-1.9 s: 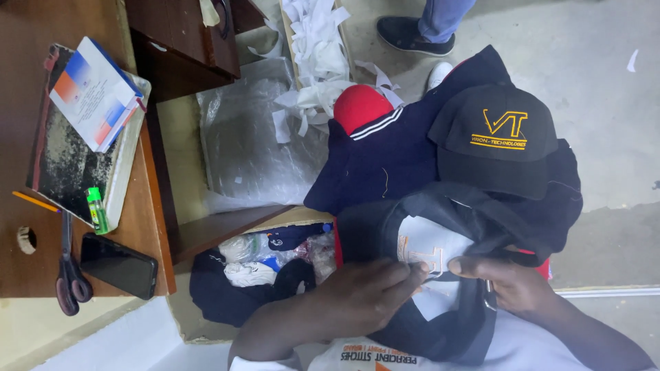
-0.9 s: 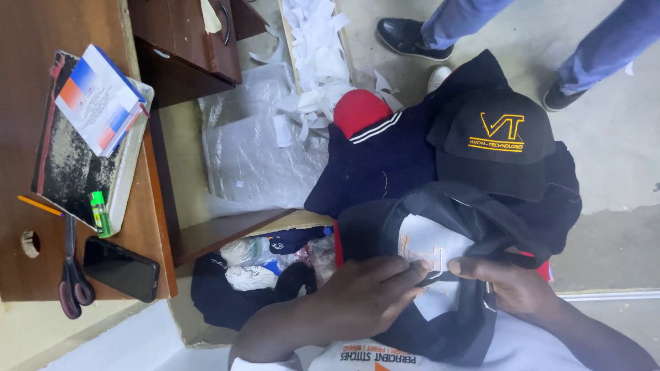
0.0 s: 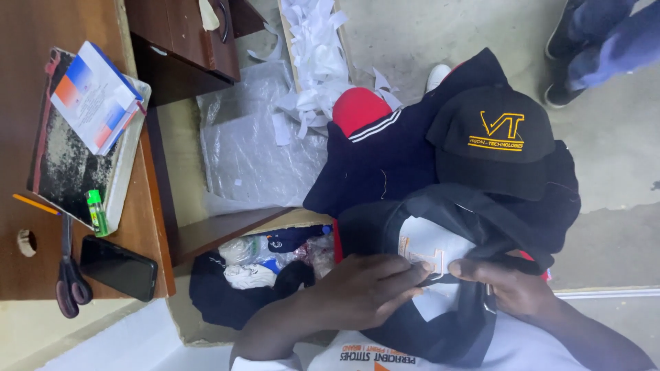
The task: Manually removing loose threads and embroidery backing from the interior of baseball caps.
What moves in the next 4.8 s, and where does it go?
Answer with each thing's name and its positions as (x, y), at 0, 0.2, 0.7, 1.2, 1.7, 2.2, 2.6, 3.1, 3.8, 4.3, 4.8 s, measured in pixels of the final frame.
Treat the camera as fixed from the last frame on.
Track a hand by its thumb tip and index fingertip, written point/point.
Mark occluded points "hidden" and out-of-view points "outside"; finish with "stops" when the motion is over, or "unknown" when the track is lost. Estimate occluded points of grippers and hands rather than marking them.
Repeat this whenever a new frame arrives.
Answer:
left hand: (415, 293)/(424, 268) (416, 297)/(425, 269) (415, 296)/(425, 269) (415, 292)/(428, 271) (411, 293)/(427, 267) (416, 292)/(425, 265) (413, 291)/(423, 263) (413, 293)/(425, 264) (411, 289)/(425, 266) (404, 288)/(423, 269) (420, 330)/(431, 303)
right hand: (466, 279)/(452, 268) (464, 276)/(453, 273) (465, 281)/(453, 269) (466, 274)/(452, 266) (481, 289)/(457, 267) (476, 274)/(459, 264) (475, 274)/(458, 264) (472, 284)/(459, 264) (470, 283)/(457, 265) (468, 254)/(448, 257) (482, 245)/(475, 246)

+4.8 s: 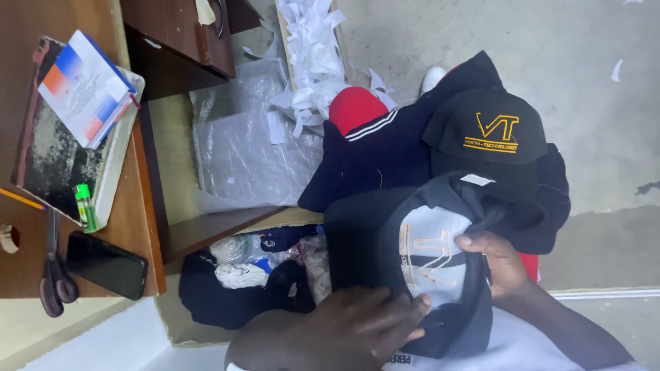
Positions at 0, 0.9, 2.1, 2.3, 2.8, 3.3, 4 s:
black baseball cap with yellow VT logo: (428, 258) (422, 262) (401, 239) (403, 237) (401, 209) (405, 178) (412, 213)
small metal thread snips: hidden hidden (317, 204) (315, 201) (295, 231) hidden hidden
left hand: (415, 326)/(427, 298) (397, 286)/(412, 251) (325, 215)/(334, 204) (324, 211)/(334, 204) (322, 240)/(315, 224) (419, 263)/(419, 257) (414, 286)/(413, 235)
right hand: (473, 242)/(467, 243) (464, 240)/(444, 245) (457, 219)/(429, 214) (467, 219)/(436, 214) (439, 234)/(465, 172) (503, 237)/(453, 211) (457, 228)/(445, 220)

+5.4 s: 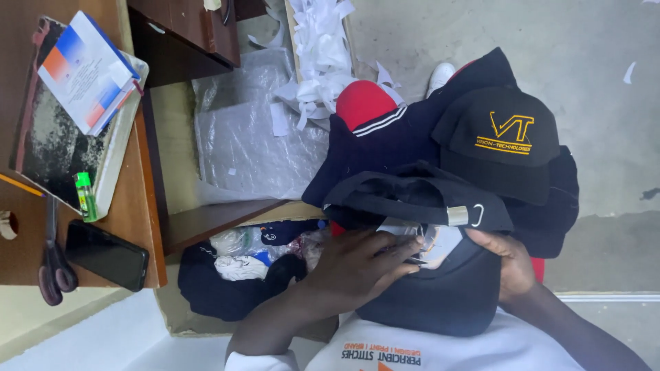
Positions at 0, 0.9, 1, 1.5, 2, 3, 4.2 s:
left hand: (411, 271)/(419, 239) (408, 268)/(418, 240) (409, 270)/(417, 240) (405, 266)/(418, 237) (405, 265)/(417, 237) (396, 267)/(418, 240) (410, 269)/(416, 238)

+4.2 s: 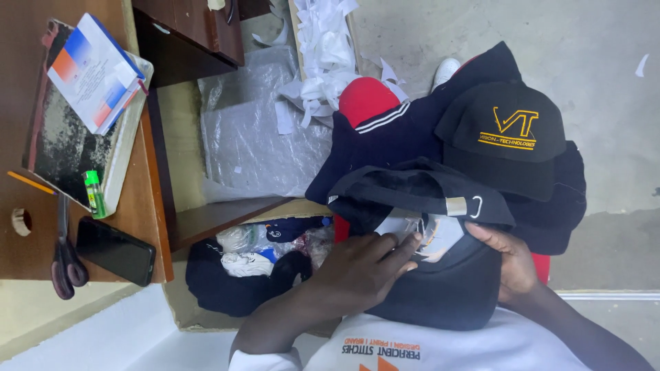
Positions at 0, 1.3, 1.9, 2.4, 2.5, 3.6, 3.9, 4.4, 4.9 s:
black baseball cap with yellow VT logo: (427, 241) (428, 243) (427, 242) (427, 242) (428, 241) (433, 219) (429, 216) stops
left hand: (409, 266)/(415, 235) (416, 265)/(424, 234) (410, 265)/(418, 233) (411, 262)/(417, 228) (409, 259)/(419, 228) (430, 246)/(415, 223) (428, 245)/(419, 222) (427, 245)/(414, 223) (424, 244)/(410, 220)
right hand: (475, 241)/(461, 227) (478, 236)/(455, 232) (473, 254)/(467, 229) (477, 240)/(463, 231) (477, 238)/(459, 231) (486, 244)/(457, 224) (483, 240)/(451, 227) (481, 241)/(445, 227) (476, 232)/(447, 220)

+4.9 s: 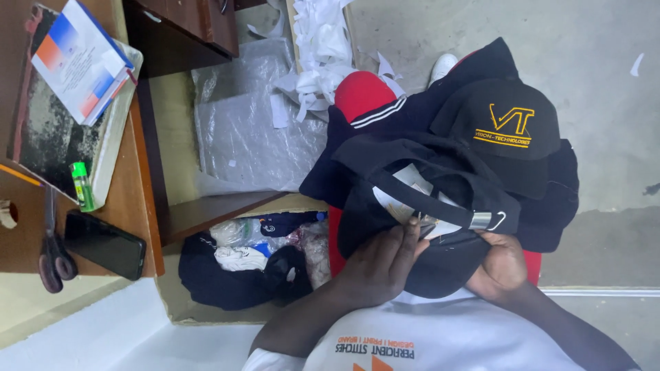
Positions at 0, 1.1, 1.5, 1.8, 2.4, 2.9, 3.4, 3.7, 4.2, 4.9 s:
black baseball cap with yellow VT logo: (426, 211) (428, 213) (429, 211) (429, 210) (429, 210) (422, 190) (403, 185) (414, 203) (420, 207) (421, 212)
left hand: (424, 240)/(412, 216) (427, 246)/(415, 220) (431, 242)/(419, 218) (427, 244)/(415, 218) (427, 236)/(413, 217) (432, 295)/(424, 232) (350, 238)/(348, 212) (349, 241)/(350, 210) (364, 238)/(360, 217) (373, 227)/(378, 204)
right hand: (475, 229)/(446, 217) (477, 227)/(449, 221) (478, 229)/(453, 221) (477, 225)/(451, 218) (476, 227)/(447, 219) (490, 193)/(456, 188) (497, 210)/(528, 183) (473, 241)/(456, 190) (532, 250)/(449, 199) (445, 240)/(435, 208)

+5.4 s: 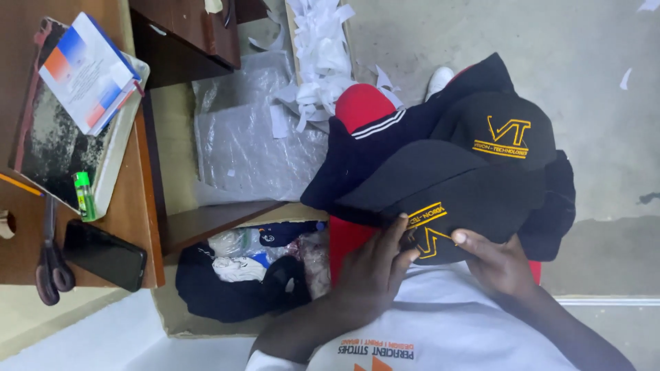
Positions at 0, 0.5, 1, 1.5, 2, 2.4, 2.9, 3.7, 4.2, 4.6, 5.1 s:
left hand: (413, 257)/(400, 219) (427, 260)/(419, 226) (427, 261)/(419, 227) (428, 261)/(420, 228) (428, 262)/(419, 227) (426, 262)/(421, 227) (429, 257)/(423, 226) stops
right hand: (465, 248)/(454, 231) (462, 245)/(459, 208) (464, 251)/(465, 215) (467, 250)/(469, 221) (468, 256)/(465, 234) (466, 258)/(466, 235) (469, 252)/(469, 260) (473, 249)/(462, 233) (472, 258)/(463, 240) (464, 262)/(468, 239) (471, 262)/(465, 241)

